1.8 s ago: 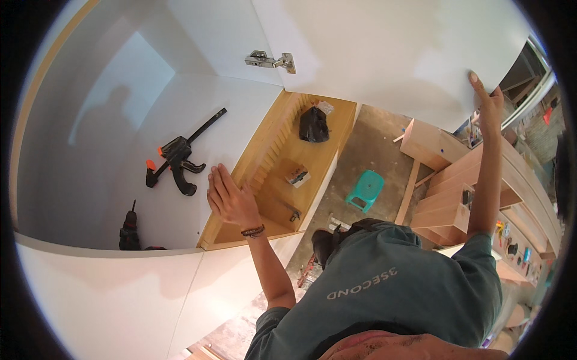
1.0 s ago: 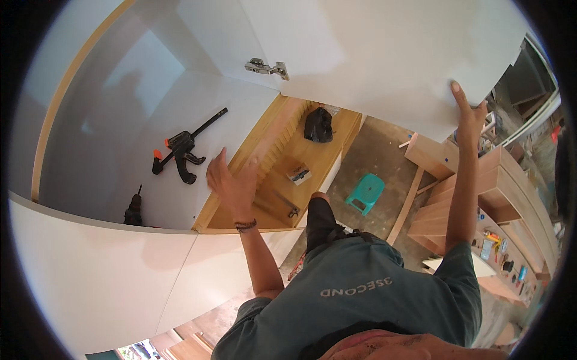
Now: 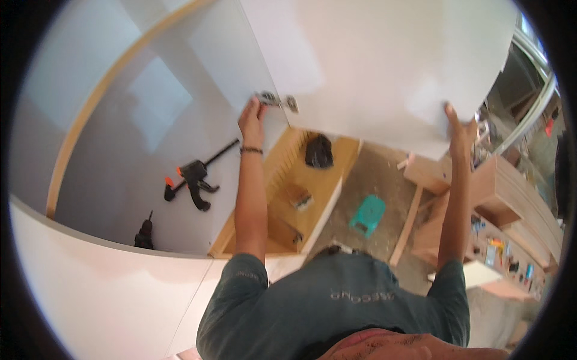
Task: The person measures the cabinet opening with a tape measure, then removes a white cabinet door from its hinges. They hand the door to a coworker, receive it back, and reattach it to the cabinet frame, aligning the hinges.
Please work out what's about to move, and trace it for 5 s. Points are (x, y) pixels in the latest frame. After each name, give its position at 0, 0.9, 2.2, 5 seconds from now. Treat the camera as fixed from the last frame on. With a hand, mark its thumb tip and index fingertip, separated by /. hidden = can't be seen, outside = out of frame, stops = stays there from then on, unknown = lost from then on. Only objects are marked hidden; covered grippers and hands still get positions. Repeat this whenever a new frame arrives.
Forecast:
white cabinet door with hinges: (374, 63) outside outside (386, 79)
right hand: (447, 106)/(457, 99) (441, 102)/(449, 97) (446, 97)/(452, 96) (463, 126)/(467, 124)

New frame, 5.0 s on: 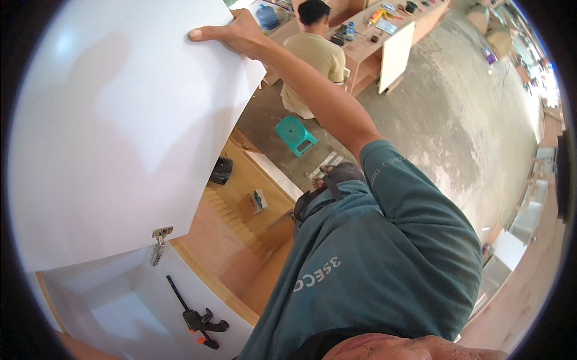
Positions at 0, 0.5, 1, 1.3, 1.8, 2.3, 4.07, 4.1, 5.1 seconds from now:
white cabinet door with hinges: (117, 135) (169, 86) (225, 42) (279, 60) (310, 174) (317, 187) (336, 121) (337, 120) (330, 70)
right hand: (192, 39)/(202, 26) (318, 27)/(319, 18) (342, 97)/(346, 73) (349, 124)/(349, 102) (362, 159)/(356, 151) (384, 177)/(374, 170) (370, 117)/(369, 112) (371, 115)/(370, 110) (351, 68)/(352, 65)

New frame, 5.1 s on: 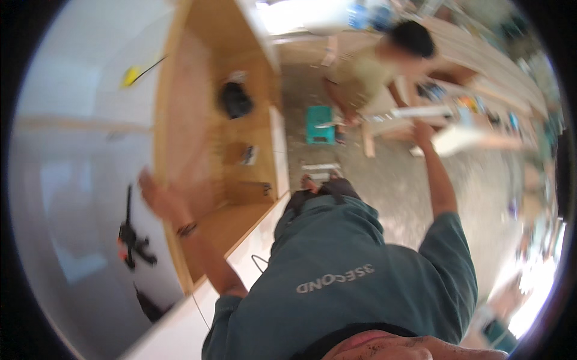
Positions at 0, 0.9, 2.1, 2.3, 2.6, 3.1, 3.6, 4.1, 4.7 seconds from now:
left hand: (166, 176)/(143, 167) (156, 174)/(140, 164) (153, 176)/(135, 169) (154, 173)/(135, 166) (155, 171)/(136, 164) (154, 175)/(137, 167) (154, 172)/(137, 165) (161, 173)/(142, 165) (161, 178)/(142, 174)
right hand: (413, 128)/(416, 127) (372, 197)/(373, 196) (388, 168)/(387, 171) (399, 136)/(402, 131) (401, 120)/(408, 111) (373, 191)/(372, 190) (397, 143)/(405, 132) (391, 135)/(392, 131) (369, 204)/(371, 206)

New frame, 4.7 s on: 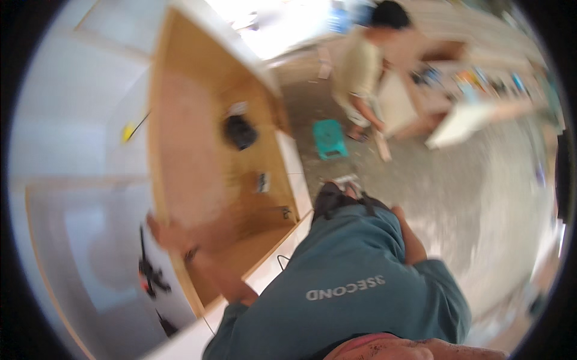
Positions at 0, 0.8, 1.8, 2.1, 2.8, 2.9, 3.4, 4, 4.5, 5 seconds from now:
white cabinet door with hinges: (397, 102) (397, 102) (397, 102) (397, 102) (397, 102) (397, 102) (397, 102) (397, 102) (397, 102) (407, 117)
right hand: (385, 209)/(388, 211) (380, 203)/(379, 201) (392, 115)/(394, 109) (392, 161)/(393, 164) (382, 202)/(383, 202) (380, 201)/(381, 201) (381, 200)/(381, 198) (380, 201)/(380, 199) (382, 200)/(382, 198) (403, 142)/(408, 129)

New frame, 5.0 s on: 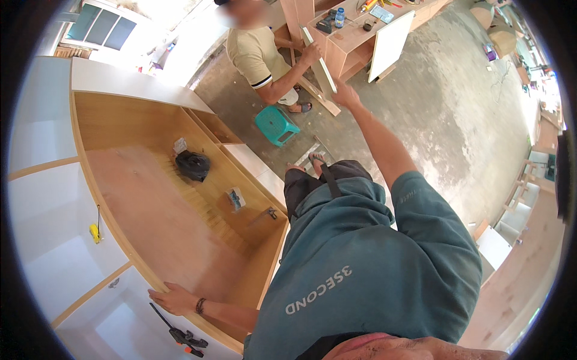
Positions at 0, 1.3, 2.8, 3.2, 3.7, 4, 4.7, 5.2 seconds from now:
white cabinet door with hinges: (321, 70) (340, 89) (388, 109) (400, 130) (403, 154) (403, 159) (392, 154) (359, 153)
left hand: (160, 284)/(148, 290) (170, 283)/(159, 285) (286, 157)/(273, 139) (339, 68)/(326, 51) (341, 79)/(338, 60) (334, 81)/(333, 64) (300, 75)/(296, 64) (246, 99)/(247, 86)
right hand: (335, 94)/(334, 79) (336, 95)/(344, 96) (404, 111)/(411, 109) (433, 142)/(439, 140) (451, 182)/(455, 176) (450, 189)/(453, 182) (437, 190)/(442, 178) (412, 187)/(414, 174)

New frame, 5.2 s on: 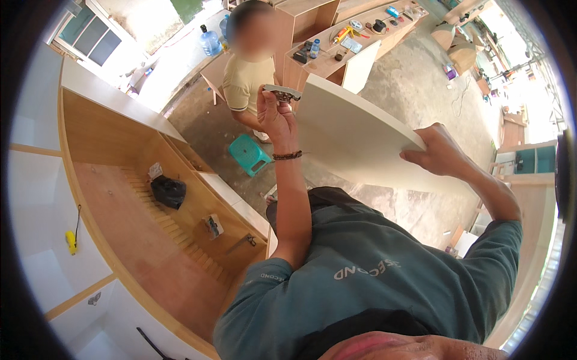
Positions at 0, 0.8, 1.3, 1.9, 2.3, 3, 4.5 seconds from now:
white cabinet door with hinges: (361, 139) (335, 145) (320, 154) (330, 149) (334, 144) (345, 143) (353, 138)
left hand: (264, 94)/(264, 84) (226, 107)/(239, 97) (244, 129)/(264, 138) (255, 126)/(271, 127) (254, 104)/(275, 115) (259, 104)/(284, 93) (270, 147)/(274, 152)
right hand: (409, 155)/(407, 148) (391, 162)/(391, 155) (368, 166)/(370, 162) (370, 167)/(371, 161) (372, 167)/(369, 159) (382, 169)/(380, 159) (399, 172)/(401, 168)

